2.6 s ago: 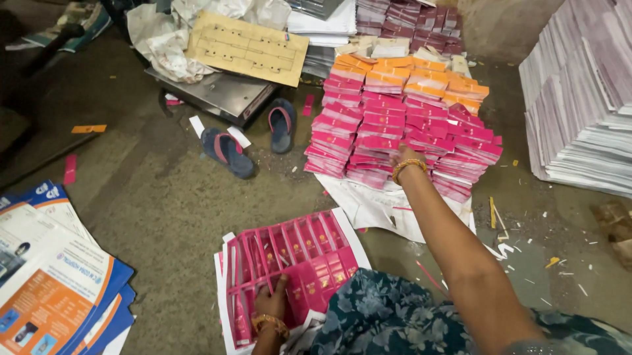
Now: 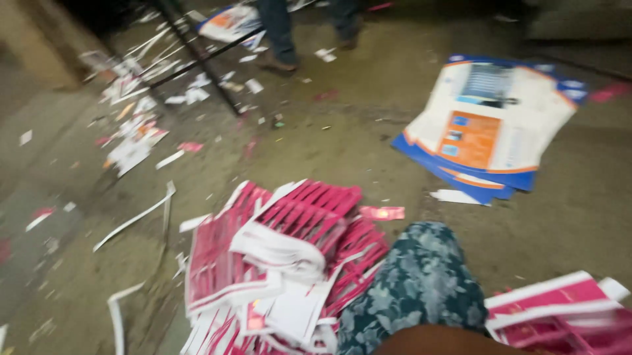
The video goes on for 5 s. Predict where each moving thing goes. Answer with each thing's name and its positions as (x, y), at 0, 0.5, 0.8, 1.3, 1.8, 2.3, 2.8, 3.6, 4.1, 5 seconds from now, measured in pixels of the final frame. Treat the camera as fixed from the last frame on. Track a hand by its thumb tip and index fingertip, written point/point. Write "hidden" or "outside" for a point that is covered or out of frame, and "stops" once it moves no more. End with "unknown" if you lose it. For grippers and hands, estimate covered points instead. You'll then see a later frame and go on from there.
pink die-cut sheet stack with white borders: hidden (538, 306) (560, 323) (564, 298) (574, 347) (570, 336) (570, 336) (599, 352) (579, 345) (584, 340)

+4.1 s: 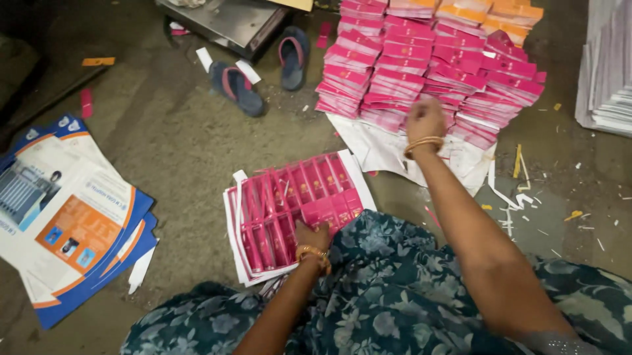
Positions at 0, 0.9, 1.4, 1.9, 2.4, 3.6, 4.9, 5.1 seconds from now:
pink die-cut sheet stack with white borders: (294, 215) (290, 213) (280, 211) (278, 217) (278, 216) (282, 217) (282, 213) (277, 212)
bundle of pink labels: hidden hidden hidden hidden (288, 217) (456, 116) (433, 119) (433, 119)
left hand: (330, 220)/(298, 217) (323, 207)/(303, 216) (289, 208)/(290, 224) (276, 204)/(291, 223) (275, 203)/(293, 223) (297, 212)/(283, 221) (309, 223)/(306, 220) (308, 224)/(307, 221)
right hand: (413, 109)/(416, 108) (312, 191)/(324, 188) (298, 200)/(303, 196) (292, 203)/(300, 201) (288, 203)/(297, 195) (472, 119)/(470, 121) (344, 151)/(350, 154) (303, 183)/(319, 184)

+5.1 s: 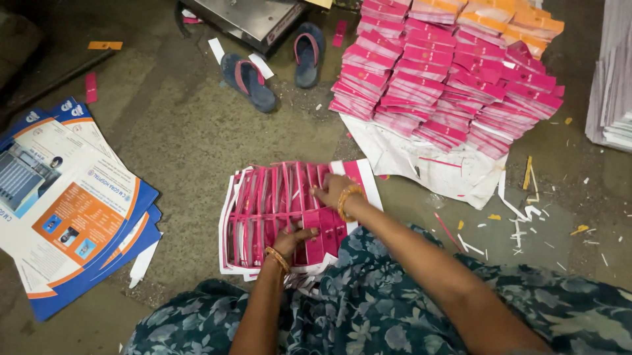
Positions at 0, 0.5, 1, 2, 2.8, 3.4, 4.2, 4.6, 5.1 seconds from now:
bundle of pink labels: (313, 235) (314, 236) (319, 239) (322, 240) (458, 126) stops
left hand: (315, 230)/(314, 227) (314, 231)/(314, 224) (320, 237)/(324, 227) (310, 225)/(311, 221) (315, 224)/(308, 232) (329, 224)/(318, 230) (317, 210)/(306, 194) (313, 215)/(301, 194) (318, 216)/(318, 214)
right hand: (312, 189)/(328, 190) (320, 186)/(326, 176) (320, 187)/(325, 183) (321, 223)/(328, 213) (467, 126)/(468, 138) (475, 104)/(485, 113) (309, 169)/(327, 169) (303, 168)/(320, 168) (316, 175)/(337, 167)

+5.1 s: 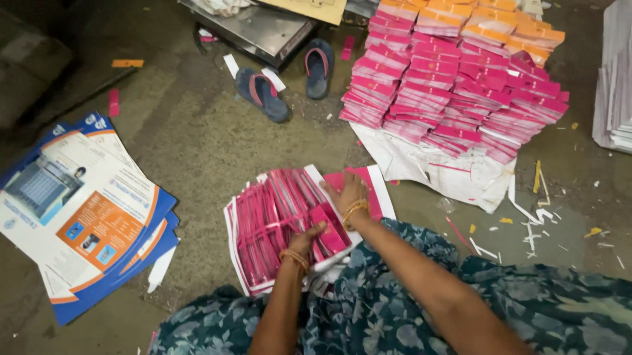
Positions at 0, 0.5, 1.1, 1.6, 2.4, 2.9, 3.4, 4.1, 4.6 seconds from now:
pink die-cut sheet stack with white borders: (286, 225) (290, 223) (279, 227) (281, 224) (286, 224) (287, 224) (286, 221) (276, 203) (264, 210)
bundle of pink labels: (328, 227) (331, 229) (344, 232) (480, 125) (464, 124) stops
left hand: (324, 223)/(324, 221) (318, 224)/(320, 220) (315, 219)/(315, 224) (314, 219)/(313, 226) (317, 218)/(316, 221) (321, 217)/(313, 212) (329, 220)/(318, 208) (306, 212)/(306, 205) (302, 216)/(300, 204)
right hand: (321, 183)/(342, 175) (319, 219)/(322, 205) (347, 231)/(347, 218) (493, 123)/(492, 135) (456, 110)/(459, 120) (316, 177)/(324, 178) (316, 185)/(324, 189) (309, 175)/(309, 187) (298, 169)/(289, 187)

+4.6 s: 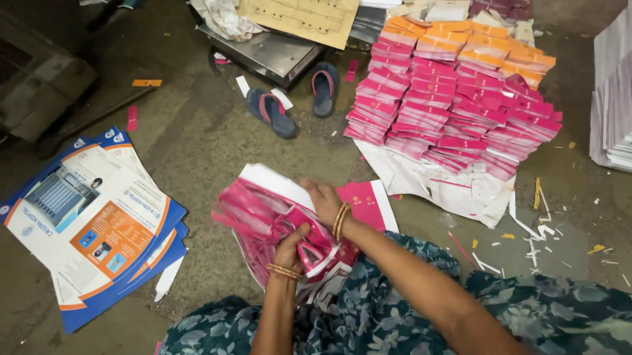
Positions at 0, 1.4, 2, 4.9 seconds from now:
pink die-cut sheet stack with white borders: (272, 219) (247, 219) (262, 218) outside
bundle of pink labels: (308, 229) hidden (287, 217) hidden
left hand: (308, 225)/(306, 214) (285, 222)/(286, 212) (265, 217)/(275, 209) outside
right hand: (305, 180)/(296, 197) (278, 213)/(293, 207) (274, 220)/(297, 214) (295, 153)/(278, 162)

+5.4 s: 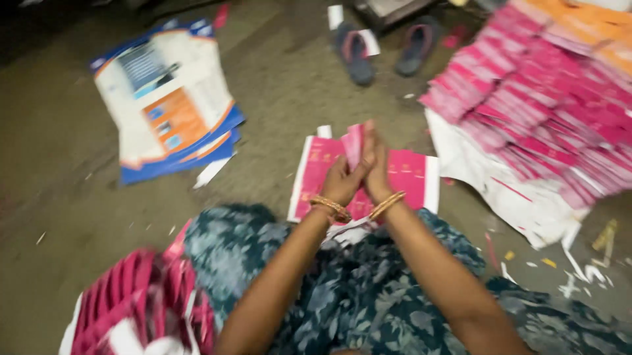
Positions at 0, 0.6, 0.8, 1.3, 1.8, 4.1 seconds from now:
bundle of pink labels: (353, 145) (331, 151) (338, 147) (341, 152) (347, 151) (592, 156)
single pink label: (390, 144) (388, 140) (388, 142) (348, 158) hidden hidden
left hand: (369, 160)/(362, 154) (349, 150)/(354, 153) (352, 147)/(357, 151) (357, 149)/(358, 159) (363, 157)/(362, 162) (326, 173)/(316, 165)
right hand: (380, 125)/(361, 137) (394, 134)/(401, 135) (390, 139)/(402, 136) (359, 163)/(360, 167) (363, 173)/(365, 141) (605, 163)/(609, 177)

